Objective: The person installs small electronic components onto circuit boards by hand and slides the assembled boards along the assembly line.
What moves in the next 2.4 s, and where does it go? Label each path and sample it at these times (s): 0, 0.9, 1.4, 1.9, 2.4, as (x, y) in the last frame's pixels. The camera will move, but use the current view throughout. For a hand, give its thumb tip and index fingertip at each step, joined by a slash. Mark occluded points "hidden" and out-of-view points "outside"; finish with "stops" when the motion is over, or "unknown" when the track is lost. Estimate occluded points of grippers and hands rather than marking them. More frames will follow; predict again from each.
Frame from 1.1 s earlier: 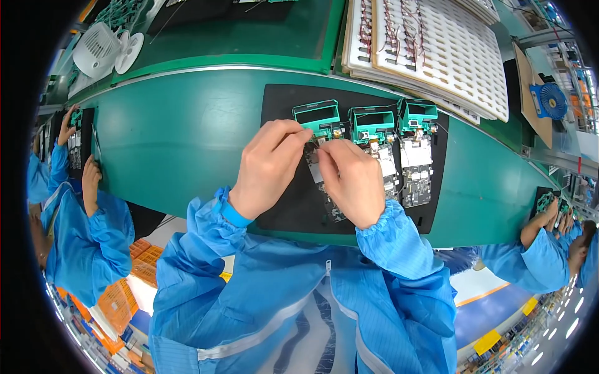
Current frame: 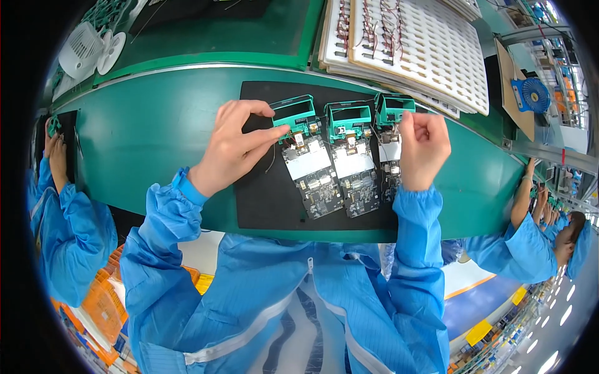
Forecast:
left hand: (271, 139)/(284, 129) (263, 137)/(269, 129) (260, 141)/(267, 132) (268, 126)/(270, 119) (290, 185)/(299, 163)
right hand: (399, 118)/(403, 124) (351, 132)/(355, 131) (338, 138)/(343, 136) (362, 135)/(366, 134) (393, 221)/(398, 216)

